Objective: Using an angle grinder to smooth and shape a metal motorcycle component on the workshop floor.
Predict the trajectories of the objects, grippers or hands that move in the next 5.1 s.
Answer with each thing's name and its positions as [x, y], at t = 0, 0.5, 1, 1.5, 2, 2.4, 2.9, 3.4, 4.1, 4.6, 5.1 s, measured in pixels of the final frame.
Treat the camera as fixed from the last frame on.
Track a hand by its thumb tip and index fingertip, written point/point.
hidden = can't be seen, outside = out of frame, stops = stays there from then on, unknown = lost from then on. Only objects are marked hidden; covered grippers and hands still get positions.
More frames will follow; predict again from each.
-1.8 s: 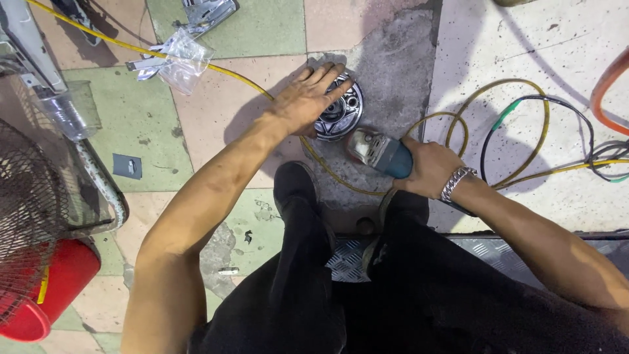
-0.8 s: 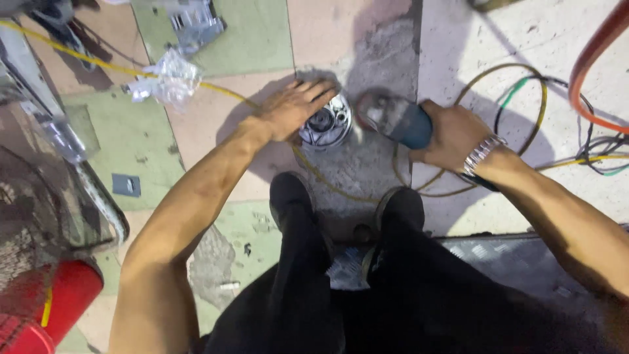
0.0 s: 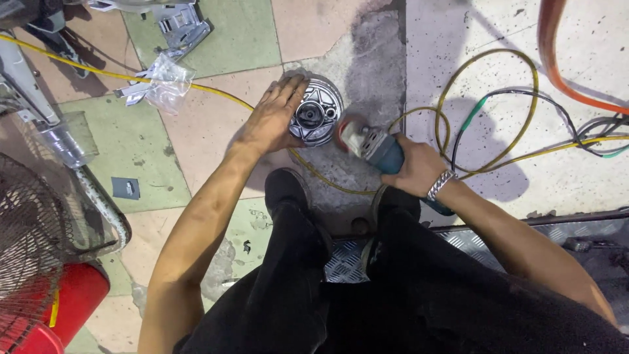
blue angle grinder: [382, 151] [385, 144] [385, 137] [390, 140] [377, 145] [377, 133] [382, 149] [375, 151] [377, 149] [378, 145] [388, 164]
round silver metal motorcycle hub plate: [311, 112] [310, 113] [310, 111] [306, 104] [307, 98] [308, 99] [308, 99] [309, 99] [309, 99] [309, 101] [316, 99]
left hand: [297, 151]/[307, 82] [281, 135]/[325, 83] [274, 127]/[312, 78] [306, 144]/[287, 80] [301, 140]/[295, 73] [296, 141]/[303, 73] [295, 136]/[302, 69] [295, 137]/[303, 69] [293, 135]/[305, 71] [296, 136]/[302, 70] [299, 130]/[305, 76]
right hand: [378, 177]/[395, 141] [391, 171]/[401, 126] [390, 165]/[402, 121] [390, 167]/[408, 130] [377, 171]/[393, 132] [374, 160]/[392, 118] [391, 175]/[395, 136] [382, 178]/[390, 136] [386, 175]/[393, 142] [387, 173]/[393, 131] [395, 189]/[404, 151]

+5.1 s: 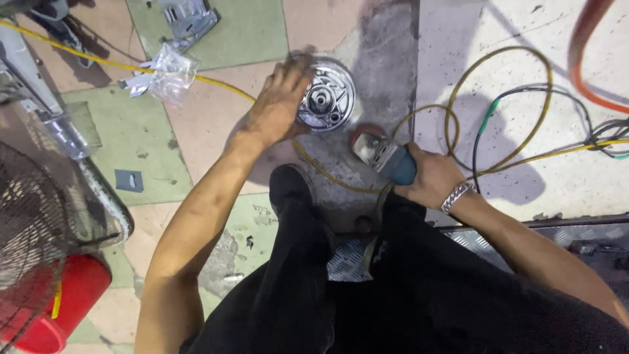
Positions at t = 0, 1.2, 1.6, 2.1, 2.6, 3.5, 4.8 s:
blue angle grinder: [393, 162] [381, 162] [384, 155] [385, 155] [391, 149] [386, 155] [396, 142]
left hand: [303, 127]/[311, 72] [299, 112]/[327, 67] [294, 105]/[334, 72] [291, 93]/[342, 79] [293, 83]/[347, 90] [313, 135]/[318, 66] [320, 140]/[305, 75]
right hand: [400, 188]/[409, 150] [389, 188]/[395, 152] [394, 183]/[398, 145] [396, 181]/[399, 145] [401, 175]/[408, 137] [398, 180]/[403, 142] [388, 170]/[411, 139]

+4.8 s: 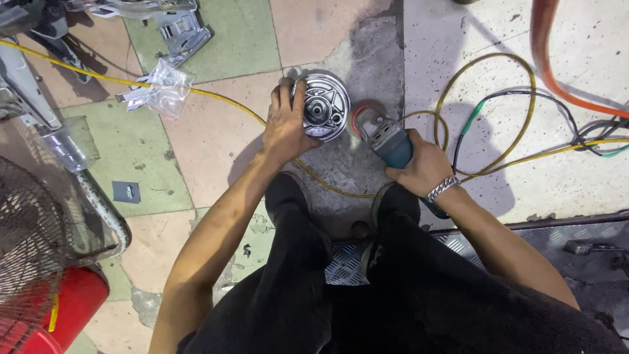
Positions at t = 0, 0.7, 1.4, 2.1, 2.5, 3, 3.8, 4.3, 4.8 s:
blue angle grinder: [391, 145] [393, 160] [387, 164] [371, 172] [355, 173] [354, 175] [350, 175] [367, 170] [393, 154]
left hand: [317, 144]/[302, 81] [314, 146]/[301, 81] [292, 135]/[309, 79] [288, 125]/[322, 74] [293, 131]/[327, 77] [292, 131]/[327, 79] [290, 130]/[327, 78] [289, 126]/[331, 81] [288, 101]/[339, 88]
right hand: [384, 171]/[405, 141] [391, 185]/[409, 152] [391, 191]/[404, 152] [383, 197]/[387, 154] [367, 197]/[370, 158] [366, 198]/[368, 161] [362, 200]/[365, 163] [378, 196]/[381, 160] [403, 180]/[408, 145]

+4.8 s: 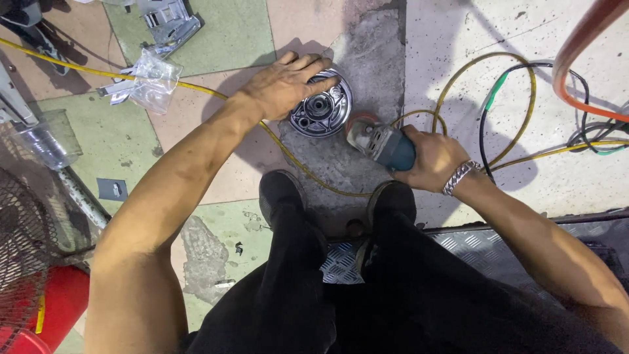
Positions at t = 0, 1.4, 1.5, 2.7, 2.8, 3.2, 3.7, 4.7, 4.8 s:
blue angle grinder: [390, 148] [386, 159] [379, 165] [384, 154] [389, 150] [413, 112] [377, 165] stops
left hand: [282, 92]/[336, 79] [299, 108]/[331, 67] [297, 96]/[335, 69] [286, 95]/[338, 73] [287, 92]/[339, 73] [293, 89]/[344, 78] [297, 98]/[332, 67] [288, 104]/[333, 73] [288, 102]/[333, 73]
right hand: [400, 175]/[406, 139] [395, 184]/[400, 145] [389, 188]/[394, 150] [396, 181]/[398, 146] [401, 177]/[404, 143] [418, 147]/[429, 107] [388, 191]/[394, 152] stops

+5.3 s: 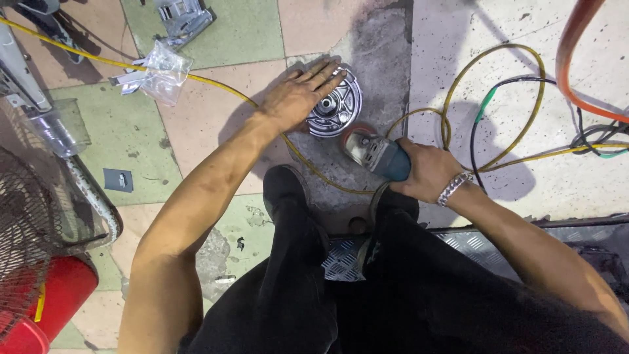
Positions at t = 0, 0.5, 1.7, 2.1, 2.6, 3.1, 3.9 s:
blue angle grinder: [386, 159] [408, 127] [395, 134] [396, 134] [408, 128] [418, 106] [398, 155]
left hand: [292, 96]/[343, 72] [297, 95]/[344, 74] [295, 94]/[345, 75] [295, 93]/[347, 74] [300, 91]/[353, 79] [305, 91]/[352, 76] [310, 137]/[339, 64]
right hand: [398, 185]/[401, 145] [416, 160]/[424, 122] [408, 164]/[415, 133] [412, 164]/[417, 136] [423, 158]/[424, 125] [429, 140]/[435, 103] [409, 180]/[413, 141]

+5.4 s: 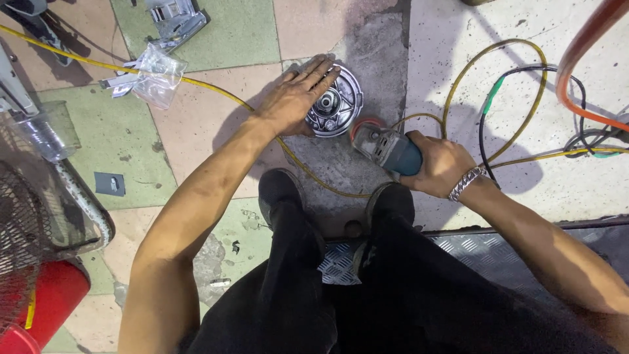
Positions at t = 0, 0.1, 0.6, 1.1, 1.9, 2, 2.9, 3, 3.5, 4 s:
blue angle grinder: [396, 152] [397, 151] [404, 140] [397, 149] [404, 142] [410, 131] [400, 151] [397, 154] [410, 150] [399, 169]
left hand: [304, 135]/[337, 70] [303, 134]/[338, 71] [300, 126]/[337, 71] [301, 131]/[337, 69] [295, 111]/[340, 73] [294, 117]/[342, 73] [312, 143]/[336, 74] stops
right hand: [406, 179]/[410, 143] [405, 179]/[411, 142] [413, 168]/[418, 124] [406, 174]/[410, 137] [414, 169]/[416, 128] [416, 164]/[421, 119] [411, 177]/[414, 143] [409, 178]/[413, 146] [417, 180]/[424, 142] [401, 195]/[413, 159]

